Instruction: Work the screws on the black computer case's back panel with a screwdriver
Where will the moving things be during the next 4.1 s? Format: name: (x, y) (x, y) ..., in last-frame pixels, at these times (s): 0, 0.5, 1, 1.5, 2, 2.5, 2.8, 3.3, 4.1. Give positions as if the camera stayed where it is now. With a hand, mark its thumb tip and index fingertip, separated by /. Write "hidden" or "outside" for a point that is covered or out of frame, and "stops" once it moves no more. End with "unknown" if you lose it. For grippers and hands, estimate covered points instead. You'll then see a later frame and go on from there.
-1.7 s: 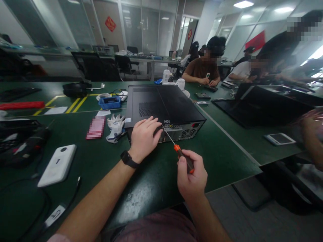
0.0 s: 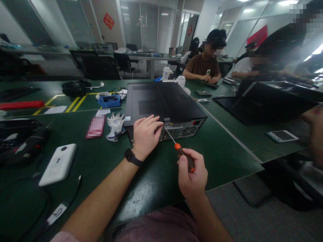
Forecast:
right hand: (182, 156)/(183, 150) (182, 156)/(184, 150) (183, 152)/(187, 144) (181, 155)/(183, 148) (181, 156)/(182, 149) stops

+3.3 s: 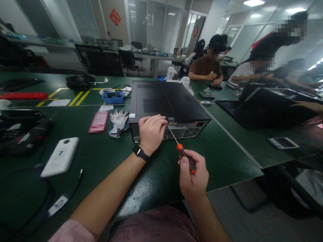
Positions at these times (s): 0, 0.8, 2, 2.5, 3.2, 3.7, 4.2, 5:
orange and black screwdriver: (181, 150) (182, 150) (185, 163) (178, 171) (174, 175) (171, 177) stops
left hand: (165, 123)/(168, 124) (166, 124)/(168, 125) (163, 139)/(164, 140) (153, 156)/(154, 159) (148, 161)/(149, 166) (144, 168)/(146, 169) (145, 162)/(141, 160) (137, 116)/(137, 115)
right hand: (183, 158)/(184, 151) (184, 159)/(185, 152) (193, 171)/(190, 165) (185, 174)/(181, 172) (179, 179)/(174, 173) (178, 182)/(170, 177) (178, 179)/(174, 172) (205, 110)/(208, 113)

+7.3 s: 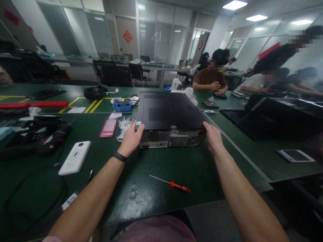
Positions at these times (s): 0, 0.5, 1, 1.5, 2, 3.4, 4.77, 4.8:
black computer case: (171, 120) (169, 122) (170, 121) (170, 125) (191, 132) (225, 123) stops
black case side panel: (170, 112) (169, 111) (170, 111) (170, 114) (193, 121) (227, 113) stops

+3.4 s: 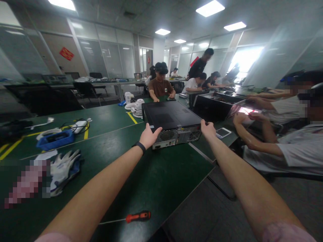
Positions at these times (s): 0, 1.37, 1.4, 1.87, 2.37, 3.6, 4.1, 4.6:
black computer case: (171, 124) (170, 125) (170, 125) (171, 125) (172, 123) (170, 123) (168, 129) (155, 138)
black case side panel: (169, 115) (169, 116) (169, 116) (170, 116) (171, 115) (170, 116) (168, 119) (157, 126)
left hand: (160, 128)/(151, 124) (164, 133)/(158, 128) (164, 134)/(158, 128) (163, 134)/(158, 129) (163, 134)/(159, 129) (166, 133)/(156, 128) (146, 128)/(143, 128) (126, 134)/(128, 135)
right hand: (200, 122)/(203, 120) (188, 129)/(188, 121) (188, 129)/(189, 121) (189, 129)/(189, 122) (189, 130)/(189, 122) (200, 123)/(204, 122) (195, 129)/(198, 127) (189, 136)/(190, 137)

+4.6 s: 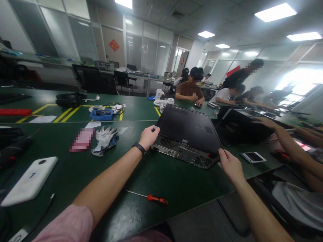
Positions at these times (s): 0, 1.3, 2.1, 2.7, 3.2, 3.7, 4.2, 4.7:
black computer case: (185, 140) (145, 137) stops
black case side panel: (188, 129) (148, 130) (146, 126) stops
left hand: (158, 128)/(159, 129) (113, 148)/(109, 143) (116, 148)/(110, 142) (118, 144)/(110, 139) (118, 144)/(114, 137) (118, 144)/(112, 138) (115, 144)/(115, 141) (113, 144)/(113, 140)
right hand: (219, 149)/(217, 149) (184, 141)/(183, 140) (180, 141)/(181, 137) (177, 136)/(177, 135) (179, 136)/(178, 138) (180, 132)/(177, 139) (181, 134)/(177, 136) (182, 137)/(178, 142)

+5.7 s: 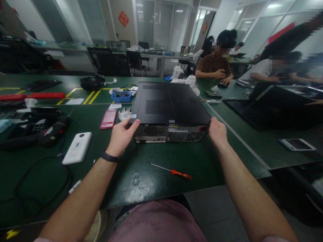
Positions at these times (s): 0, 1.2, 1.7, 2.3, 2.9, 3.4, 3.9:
orange and black screwdriver: (174, 172) (174, 172) (173, 172) (181, 166) (205, 153) (189, 155) (188, 153)
left hand: (140, 121)/(139, 118) (142, 122)/(139, 119) (145, 164)/(146, 160) (154, 152)/(154, 154) (172, 127)/(174, 129) (168, 129)/(170, 129) (170, 127)/(171, 128)
right hand: (212, 115)/(208, 127) (217, 128)/(214, 127) (177, 178)/(177, 170) (185, 169)/(182, 167) (207, 156)/(209, 154) (188, 160)/(190, 156) (187, 158)/(189, 154)

